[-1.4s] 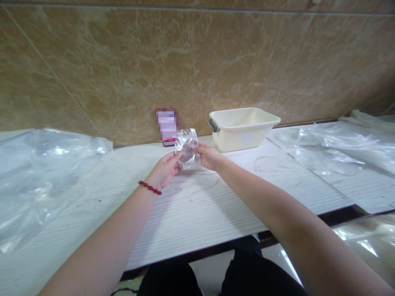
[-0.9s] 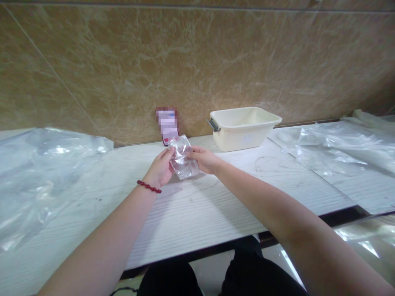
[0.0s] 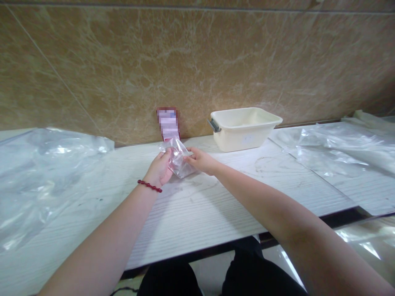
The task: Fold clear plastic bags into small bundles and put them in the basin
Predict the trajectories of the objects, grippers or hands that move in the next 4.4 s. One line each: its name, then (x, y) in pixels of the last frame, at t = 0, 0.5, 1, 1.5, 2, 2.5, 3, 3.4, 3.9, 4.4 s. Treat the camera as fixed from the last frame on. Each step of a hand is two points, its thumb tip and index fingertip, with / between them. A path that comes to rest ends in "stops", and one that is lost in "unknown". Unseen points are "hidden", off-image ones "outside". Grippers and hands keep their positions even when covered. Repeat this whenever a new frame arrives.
folded clear plastic bag: (178, 158) (174, 154) (174, 153) (178, 158) (182, 160) (187, 154) (186, 156) (186, 153) (184, 151) (191, 166)
left hand: (172, 149)/(176, 149) (164, 146)/(167, 144) (163, 146)/(169, 144) (169, 148)/(178, 146) (178, 152)/(184, 150) (185, 167)/(187, 153) (184, 170)/(186, 152) (182, 159)/(184, 148) (179, 154)/(181, 147) (194, 166)/(198, 164)
right hand: (183, 158)/(181, 153) (184, 161)/(183, 158) (185, 160)/(184, 158) (184, 158)/(184, 157) (183, 166)/(181, 162) (186, 158)/(185, 155) (187, 156)/(186, 153) (187, 155)/(186, 153) (189, 153)/(186, 149) (185, 158)/(179, 161)

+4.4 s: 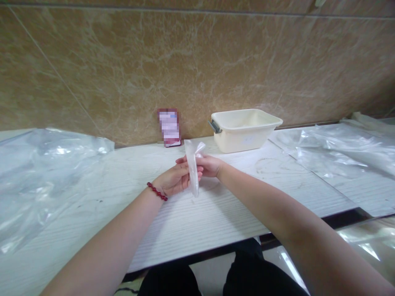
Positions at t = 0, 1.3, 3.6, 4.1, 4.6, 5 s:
folded clear plastic bag: (193, 167) (189, 150) hidden hidden hidden hidden
left hand: (195, 167)/(199, 165) (192, 167)/(193, 160) stops
right hand: (187, 159)/(180, 162) (198, 140)/(195, 145) unknown

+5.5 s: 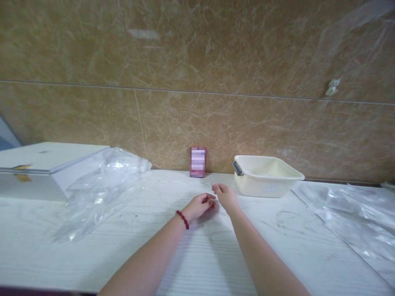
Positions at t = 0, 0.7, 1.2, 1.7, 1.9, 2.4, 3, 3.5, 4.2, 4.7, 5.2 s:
clear plastic bag: hidden hidden hidden hidden (121, 198) (124, 193) (133, 178) (188, 186) (200, 200) (195, 202) (209, 202)
left hand: (216, 200)/(217, 200) (212, 202)/(216, 200) (170, 178)/(172, 175) (123, 189)/(126, 184) (133, 195)/(129, 193) (131, 187)/(131, 190) (141, 166)/(142, 166) (185, 172)/(188, 176) (197, 186)/(196, 187) (183, 178)/(191, 184) (197, 193)/(194, 187)
right hand: (216, 186)/(212, 190) (212, 191)/(212, 191) (216, 191)/(214, 189) (217, 191)/(214, 189) (217, 191)/(215, 188) (217, 190)/(214, 188) (217, 191)/(213, 188) (210, 192)/(207, 187) (210, 193)/(208, 192) (218, 185)/(216, 188) (227, 179)/(224, 183)

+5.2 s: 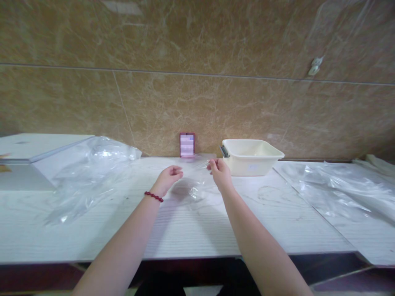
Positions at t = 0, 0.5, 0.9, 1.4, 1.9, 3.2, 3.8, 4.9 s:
clear plastic bag: (195, 181) (199, 177) (199, 171) (199, 155) (196, 152) (199, 193) (193, 192) (197, 186)
left hand: (184, 175)/(182, 170) (180, 171)/(180, 172) (186, 157)/(185, 155) (188, 149)/(186, 149) (181, 154)/(182, 153) (188, 209)/(197, 202) (204, 218)/(214, 208) (194, 194)/(199, 184)
right hand: (211, 160)/(209, 164) (215, 160)/(212, 162) (213, 152)/(211, 152) (209, 136)/(207, 141) (210, 149)/(208, 155) (215, 191)/(206, 187) (192, 183)/(189, 174) (190, 202)/(196, 187)

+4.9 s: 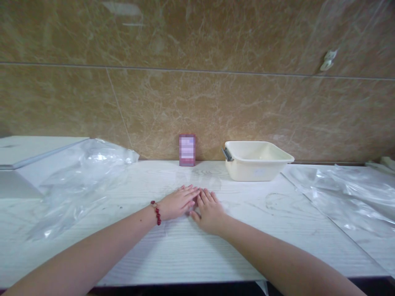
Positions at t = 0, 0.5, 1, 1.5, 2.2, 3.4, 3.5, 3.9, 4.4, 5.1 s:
clear plastic bag: (197, 193) (194, 197) (184, 198) (190, 201) (188, 198) (186, 198) (186, 198) (188, 198) stops
left hand: (194, 203)/(200, 192) (186, 189)/(189, 179) (158, 181)/(155, 180) (164, 188)/(164, 189) (170, 188)/(169, 180) (178, 187)/(174, 180) (178, 193)/(175, 183) (175, 203)/(177, 196) (173, 201)/(178, 192) (171, 209)/(178, 192)

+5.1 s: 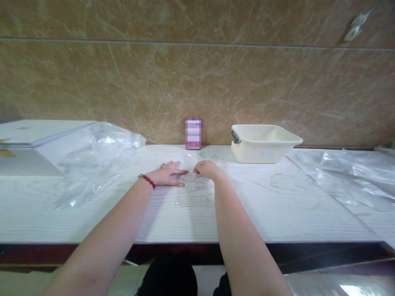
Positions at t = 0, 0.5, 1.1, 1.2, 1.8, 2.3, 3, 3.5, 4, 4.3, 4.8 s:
clear plastic bag: (197, 178) (198, 179) (198, 178) (198, 178) (200, 179) (205, 179) (203, 179) (204, 178) (205, 177) (206, 176) (209, 172)
left hand: (181, 186)/(186, 172) (180, 187)/(185, 172) (185, 181)/(187, 170) (184, 184)/(187, 171) (179, 192)/(185, 171) (184, 174)/(184, 163) (188, 174)/(188, 166) unknown
right hand: (198, 168)/(194, 173) (200, 175)/(198, 172) (197, 178)/(193, 173) (198, 181)/(194, 174) (204, 180)/(201, 173) (231, 162)/(230, 159) (225, 161)/(225, 161) (226, 159)/(228, 153) (229, 157)/(232, 152) (226, 158)/(228, 153) (223, 157)/(224, 152)

